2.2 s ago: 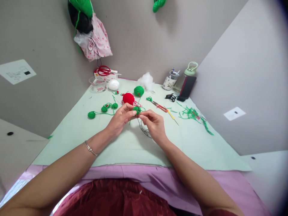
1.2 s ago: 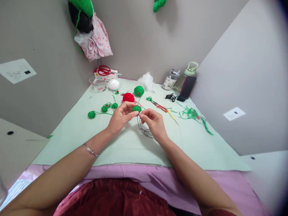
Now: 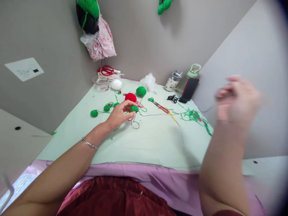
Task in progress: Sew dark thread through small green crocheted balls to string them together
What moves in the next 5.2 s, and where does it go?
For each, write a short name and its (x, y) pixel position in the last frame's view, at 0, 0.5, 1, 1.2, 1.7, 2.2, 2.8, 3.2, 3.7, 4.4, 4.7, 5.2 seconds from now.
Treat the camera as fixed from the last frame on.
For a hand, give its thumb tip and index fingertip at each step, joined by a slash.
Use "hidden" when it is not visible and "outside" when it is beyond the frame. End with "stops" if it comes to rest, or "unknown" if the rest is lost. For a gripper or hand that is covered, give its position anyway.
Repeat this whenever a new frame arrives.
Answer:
dark thread with needle: (164, 114) (156, 106) (159, 120) (147, 124) (147, 124) (147, 126) (144, 124) stops
right hand: (212, 85)/(205, 88) (174, 97)/(174, 99) (188, 93)/(181, 97) (148, 109)/(147, 110) (145, 110)/(145, 113) (143, 115)/(141, 118) (152, 108)/(149, 103) (145, 114)/(143, 116) (142, 117)/(141, 119) (141, 116)/(140, 117) (144, 114)/(142, 116) (146, 114)/(143, 117)

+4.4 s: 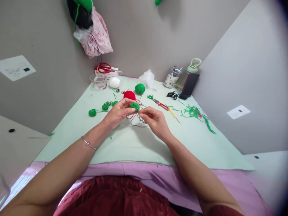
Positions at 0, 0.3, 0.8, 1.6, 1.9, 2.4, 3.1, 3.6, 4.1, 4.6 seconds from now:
dark thread with needle: (140, 122) (142, 122) (141, 122) (141, 122) (142, 121) (137, 126) (136, 117) (134, 127) (136, 128) (139, 123)
left hand: (136, 109)/(135, 104) (136, 108)/(135, 103) (136, 109)/(137, 103) (138, 110)/(139, 105) (137, 109)/(137, 103) (136, 108)/(140, 101) (137, 110)/(139, 103) (136, 110)/(142, 103) (136, 111)/(140, 105) (137, 110)/(139, 105)
right hand: (139, 114)/(139, 115) (143, 112)/(141, 114) (145, 112)/(142, 115) (141, 112)/(141, 115) (146, 108)/(148, 111) (136, 115)/(133, 116) (135, 118)/(131, 118) (134, 120)/(129, 120) (136, 121)/(132, 125) (142, 115)/(141, 116)

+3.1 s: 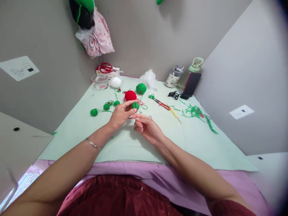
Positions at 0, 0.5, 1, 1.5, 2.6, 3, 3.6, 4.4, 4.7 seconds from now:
dark thread with needle: (137, 116) (136, 127) (137, 127) (141, 123) (145, 120) (147, 119) (155, 108) (146, 120) (144, 120)
left hand: (138, 110)/(141, 102) (137, 110)/(143, 103) (138, 111)/(141, 105) (139, 110)/(141, 104) (138, 113)/(141, 108) (138, 111)/(141, 106) (137, 111)/(138, 107) (136, 107)/(140, 106) (138, 111)/(141, 106)
right hand: (136, 118)/(132, 118) (136, 120)/(131, 119) (137, 121)/(133, 124) (143, 114)/(142, 116) unknown

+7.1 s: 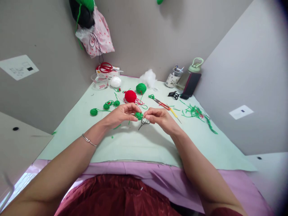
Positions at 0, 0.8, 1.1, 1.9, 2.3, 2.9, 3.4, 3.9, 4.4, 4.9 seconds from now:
small green crocheted ball: (139, 116) (143, 115) (142, 115) (142, 120) (141, 121) (141, 121) (142, 122) (142, 123) (143, 121) (141, 113)
dark thread with needle: (144, 122) (146, 122) (146, 122) (146, 124) (146, 126) (146, 127) (145, 128) (146, 129) (146, 128) (145, 123)
left hand: (139, 121)/(139, 112) (139, 111)/(138, 111) (141, 116)/(143, 115) (141, 124)/(142, 116) (141, 125)/(143, 118) (141, 127)/(142, 119) (141, 126)/(143, 119) (142, 127)/(143, 120) (142, 125)/(145, 119) (143, 118)/(143, 112)

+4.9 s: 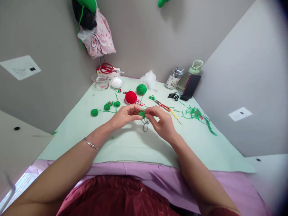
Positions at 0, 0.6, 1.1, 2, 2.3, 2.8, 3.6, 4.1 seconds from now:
small green crocheted ball: (142, 114) (131, 103) (124, 96) (129, 100) (134, 104) (137, 108) (139, 108) (135, 106)
dark thread with needle: (145, 124) (150, 124) (156, 125) (135, 132) (139, 132) (138, 132) (139, 132) (142, 132)
left hand: (144, 119)/(144, 113) (133, 106)/(130, 102) (127, 100)/(123, 93) (132, 105)/(129, 97) (137, 109)/(137, 101) (139, 112)/(144, 105) (141, 114)/(140, 106) (138, 110)/(138, 103)

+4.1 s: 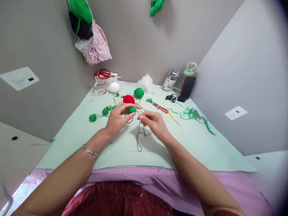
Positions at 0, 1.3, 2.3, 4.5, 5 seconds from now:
dark thread with needle: (140, 136) (138, 131) (137, 130) hidden (135, 117)
left hand: (135, 114)/(135, 106) (136, 113)/(132, 107) (139, 115)/(135, 112) (128, 113)/(130, 109) (133, 114)/(134, 107)

